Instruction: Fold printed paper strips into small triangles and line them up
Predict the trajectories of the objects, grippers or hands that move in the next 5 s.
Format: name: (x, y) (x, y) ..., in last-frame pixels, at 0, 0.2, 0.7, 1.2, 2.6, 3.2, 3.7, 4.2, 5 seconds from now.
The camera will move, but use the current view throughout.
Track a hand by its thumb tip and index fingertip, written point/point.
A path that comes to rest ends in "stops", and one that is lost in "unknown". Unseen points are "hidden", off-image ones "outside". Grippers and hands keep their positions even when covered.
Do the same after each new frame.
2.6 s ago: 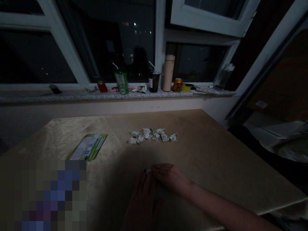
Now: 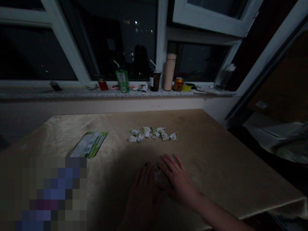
green and white printed paper strip: (157, 173) (157, 172) (157, 173) (158, 171) (156, 173) (156, 173) (156, 173) (158, 171) (159, 165)
left hand: (162, 190)/(157, 170) (162, 190)/(156, 169) (161, 193)/(155, 170) (160, 192)/(156, 169) (158, 192)/(156, 171) (159, 192)/(157, 172) (158, 199)/(155, 174) (153, 184)/(155, 172) (151, 163)/(153, 165)
right hand: (162, 185)/(157, 166) (162, 186)/(157, 167) (162, 183)/(160, 168) (164, 180)/(162, 165) (162, 188)/(156, 170) (163, 187)/(156, 170) (160, 186)/(155, 171) (168, 172)/(163, 168) (168, 169)/(163, 165)

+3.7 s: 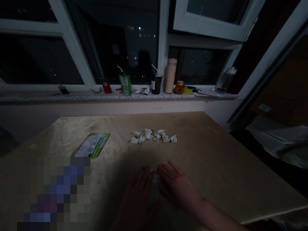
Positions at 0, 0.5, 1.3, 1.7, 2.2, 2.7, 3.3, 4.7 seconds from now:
green and white printed paper strip: (156, 175) (158, 173) (159, 167) (156, 166) (154, 169) (156, 167) (155, 165) (154, 164)
left hand: (158, 201)/(156, 175) (153, 186)/(155, 174) (151, 165)/(154, 166) (151, 161)/(154, 162) (152, 161)/(155, 157) (155, 201)/(158, 173) (154, 197)/(157, 169) (161, 195)/(161, 167)
right hand: (160, 188)/(155, 173) (168, 174)/(163, 170) (168, 171)/(163, 167) (164, 177)/(157, 172) (162, 181)/(156, 176) (163, 180)/(156, 174) (164, 180)/(156, 173) (166, 173)/(160, 165)

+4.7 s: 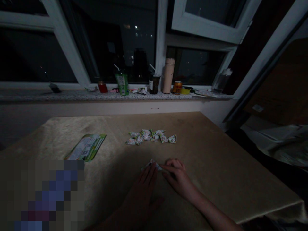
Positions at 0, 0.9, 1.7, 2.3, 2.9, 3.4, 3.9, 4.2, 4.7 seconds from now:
left hand: (160, 197)/(159, 169) (163, 202)/(163, 171) (163, 202)/(163, 172) (163, 204)/(163, 172) (164, 204)/(163, 172) (164, 203)/(163, 172) (143, 169)/(139, 165) (143, 169)/(142, 168) (141, 171)/(142, 169)
right hand: (165, 175)/(158, 166) (166, 182)/(160, 166) (166, 184)/(161, 173) (168, 184)/(163, 174) (166, 185)/(162, 172) (167, 183)/(162, 175) (165, 183)/(158, 176) (162, 177)/(157, 173) (151, 184)/(145, 172)

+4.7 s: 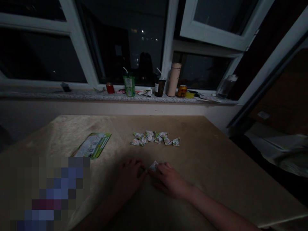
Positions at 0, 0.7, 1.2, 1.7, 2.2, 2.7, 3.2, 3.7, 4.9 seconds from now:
left hand: (144, 171)/(145, 169) (144, 189)/(150, 175) (143, 192)/(151, 176) (139, 196)/(150, 176) (142, 203)/(151, 177) (144, 208)/(150, 177) (144, 207)/(150, 181) (154, 179)/(154, 167) (156, 170)/(157, 162)
right hand: (154, 185)/(148, 173) (153, 185)/(149, 174) (155, 181)/(152, 176) (155, 181)/(152, 175) (153, 181)/(150, 175) (154, 181)/(151, 175) (155, 181)/(151, 174) (156, 181)/(150, 175) (165, 160)/(162, 163)

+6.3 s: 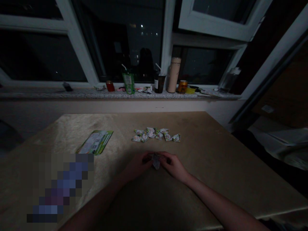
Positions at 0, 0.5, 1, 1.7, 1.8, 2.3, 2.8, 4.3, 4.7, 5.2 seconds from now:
left hand: (154, 161)/(157, 155) (151, 160)/(156, 154) (151, 160)/(156, 156) (156, 159)/(156, 163) (155, 157)/(155, 161) (155, 156)/(156, 158) (153, 155)/(155, 159) (157, 161)/(158, 164) (157, 165)/(154, 170) (159, 169)/(155, 173)
right hand: (159, 160)/(154, 155) (161, 158)/(155, 156) (162, 159)/(159, 157) (158, 166)/(162, 159) (157, 166)/(161, 159) (154, 170)/(156, 167) (156, 170)/(157, 168) (155, 168)/(162, 167) (156, 169)/(159, 168) (157, 168)/(160, 169)

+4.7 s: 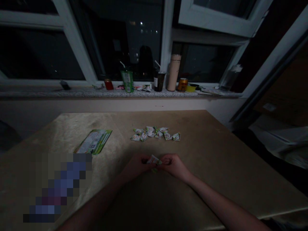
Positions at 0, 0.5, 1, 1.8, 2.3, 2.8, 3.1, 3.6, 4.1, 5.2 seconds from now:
green and white printed paper strip: (154, 162) (154, 166) (156, 164) (158, 167) (156, 171) (160, 170) (161, 169) (157, 159) stops
left hand: (156, 165)/(153, 169) (158, 168)/(155, 173) (157, 166)/(154, 171) (156, 165)/(156, 169) (155, 162)/(155, 165) (157, 166)/(155, 172) (157, 164)/(156, 170) (153, 156)/(152, 163) (153, 158)/(152, 164) (157, 179)/(161, 165)
right hand: (156, 168)/(159, 168) (156, 168)/(159, 169) (159, 163)/(162, 166) (158, 164)/(162, 167) (156, 163)/(158, 166) (159, 161)/(163, 165) (160, 159)/(164, 163) (159, 158)/(160, 161) (160, 159)/(162, 164) (159, 162)/(156, 158)

